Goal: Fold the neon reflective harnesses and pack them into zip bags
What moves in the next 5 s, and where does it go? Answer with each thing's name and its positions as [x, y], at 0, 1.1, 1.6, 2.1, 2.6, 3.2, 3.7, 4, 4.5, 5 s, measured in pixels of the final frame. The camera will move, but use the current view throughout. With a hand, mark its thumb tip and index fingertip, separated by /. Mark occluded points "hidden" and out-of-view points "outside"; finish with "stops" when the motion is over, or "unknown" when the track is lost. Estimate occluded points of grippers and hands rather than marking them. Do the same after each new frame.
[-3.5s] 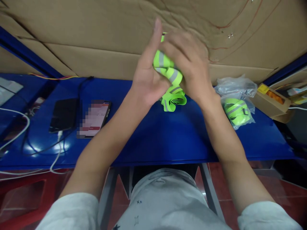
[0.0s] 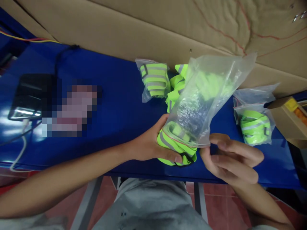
folded neon reflective harness: [177, 146] [172, 130] [168, 126] [181, 164] [180, 165] [182, 165] [183, 167] [183, 172] [173, 129] [175, 130]
clear zip bag: [207, 96] [195, 100] [194, 97] [234, 188] [229, 196] [232, 189] [229, 195] [230, 194] [193, 105] [196, 104]
left hand: [183, 165]/[180, 122] [185, 144]/[178, 122] [180, 137]/[166, 123] [175, 158]/[186, 155] [170, 165]/[189, 148] [168, 161]/[188, 150] [168, 165]/[185, 159] [169, 172]/[184, 171] [183, 142]/[164, 123] [176, 141]/[167, 126]
right hand: [201, 151]/[193, 158] [194, 137]/[192, 137] [188, 137]/[189, 140] [192, 151]/[184, 138] [188, 149]/[186, 146] [192, 144]/[192, 143] [189, 154]/[189, 152] [187, 151]/[187, 153] [195, 141]/[202, 147] [177, 147]/[174, 149]

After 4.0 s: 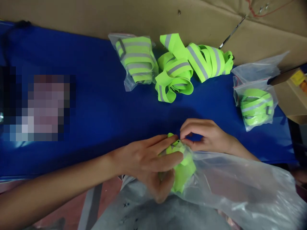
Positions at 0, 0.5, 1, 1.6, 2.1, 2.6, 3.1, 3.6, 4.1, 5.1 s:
folded neon reflective harness: [179, 165] [164, 119] [167, 120] [164, 116] [166, 118] [169, 111] [176, 107] [217, 142] [152, 142] [152, 145]
clear zip bag: [230, 184] [186, 87] [188, 85] [174, 79] [171, 88] [172, 90] [177, 96] [225, 139] [159, 133] [159, 133]
left hand: [164, 166]/[180, 163] [177, 132]/[153, 113] [170, 132]/[157, 116] unknown
right hand: [182, 142]/[183, 144] [190, 131]/[198, 138] [170, 139]/[166, 142] [164, 136]/[167, 119] [159, 132]/[150, 133] [163, 135]/[165, 124] [176, 117]/[175, 118] [220, 106]/[202, 117] [172, 143]/[166, 136] [194, 127]/[202, 124]

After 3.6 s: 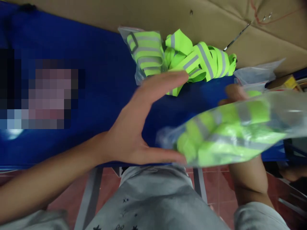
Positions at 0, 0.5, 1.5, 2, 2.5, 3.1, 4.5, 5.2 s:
folded neon reflective harness: [224, 133] [161, 133] [160, 136] [158, 130] [159, 126] [162, 133] [167, 138] [170, 144]
clear zip bag: [233, 129] [167, 125] [166, 125] [162, 119] [162, 117] [165, 122] [169, 129] [172, 135]
left hand: [185, 160]/[182, 79] [182, 116]/[182, 108] unknown
right hand: [231, 98]/[210, 110] [180, 135]/[174, 129] [201, 120]/[209, 117] [194, 114]/[196, 117] [190, 111]/[194, 116] [186, 115]/[190, 116] [185, 118]/[191, 121] [183, 122]/[188, 122]

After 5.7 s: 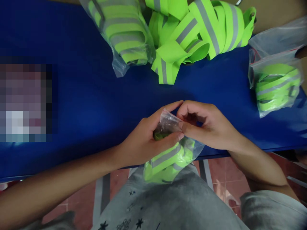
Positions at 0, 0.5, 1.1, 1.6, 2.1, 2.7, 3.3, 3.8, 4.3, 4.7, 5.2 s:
folded neon reflective harness: [168, 158] [166, 166] [163, 158] [154, 139] [165, 113] [172, 106] [173, 118] [190, 123] [229, 118] [256, 115] [256, 115]
clear zip bag: [171, 149] [171, 157] [170, 148] [157, 126] [165, 99] [162, 93] [173, 110] [187, 117] [228, 113] [256, 110] [256, 110]
zip bag with rolled neon harness: [277, 86] [277, 86] [277, 86] [277, 86] [277, 86] [277, 86] [274, 89] [263, 108] [283, 114] [291, 116] [291, 116]
zip bag with folded neon harness: [122, 31] [122, 31] [122, 31] [122, 31] [122, 31] [122, 31] [122, 31] [122, 31] [122, 31] [122, 31] [94, 14]
left hand: [186, 134]/[184, 103] [189, 144]/[184, 102] [184, 130]/[184, 108] [157, 98]/[167, 98] [168, 111]/[161, 90] [168, 105]/[160, 82] [167, 103]/[161, 96] [189, 113]/[180, 105] unknown
right hand: [177, 127]/[183, 127] [172, 130]/[178, 129] [173, 118]/[171, 114] [179, 117]/[180, 115] [210, 112]/[190, 72] [184, 113]/[185, 74] [270, 95]/[306, 82] [264, 119]/[295, 103] [282, 120]/[306, 109] [188, 132]/[185, 123] [197, 80]/[192, 81]

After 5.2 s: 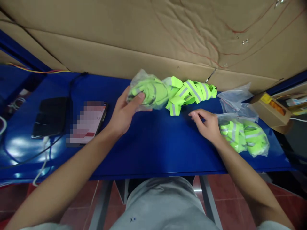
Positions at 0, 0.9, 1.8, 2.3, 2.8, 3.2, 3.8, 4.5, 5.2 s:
zip bag with folded neon harness: [149, 91] [158, 110] [155, 113] [158, 113] [160, 113] [154, 111] [139, 92] [136, 94] [136, 94]
loose neon reflective harness: [178, 95] [178, 95] [178, 95] [178, 95] [178, 95] [178, 95] [178, 95] [186, 106] [184, 109]
left hand: [145, 93]/[148, 87] [143, 97]/[146, 99] [166, 128]/[165, 132] [166, 127]/[166, 130] [168, 130]/[167, 131] [159, 124]/[161, 122] [142, 109]/[150, 96] [161, 121]/[159, 107] [162, 134]/[168, 122]
right hand: [189, 113]/[187, 114] [175, 120]/[175, 125] [168, 128]/[170, 130] [169, 125]/[176, 131] [170, 130]/[174, 133] [174, 124]/[174, 128] [179, 116]/[185, 100] [189, 98]/[188, 90] [198, 113]/[209, 92]

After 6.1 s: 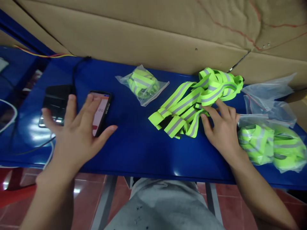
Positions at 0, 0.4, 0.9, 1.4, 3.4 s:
left hand: [115, 123]/[101, 95] [134, 130]/[136, 112] [162, 122]/[177, 115] [165, 120]/[172, 123] [170, 127]/[173, 122]
right hand: [203, 117]/[202, 108] [206, 116]/[205, 107] [184, 134]/[181, 116] [202, 125]/[198, 120] [185, 132]/[187, 115]

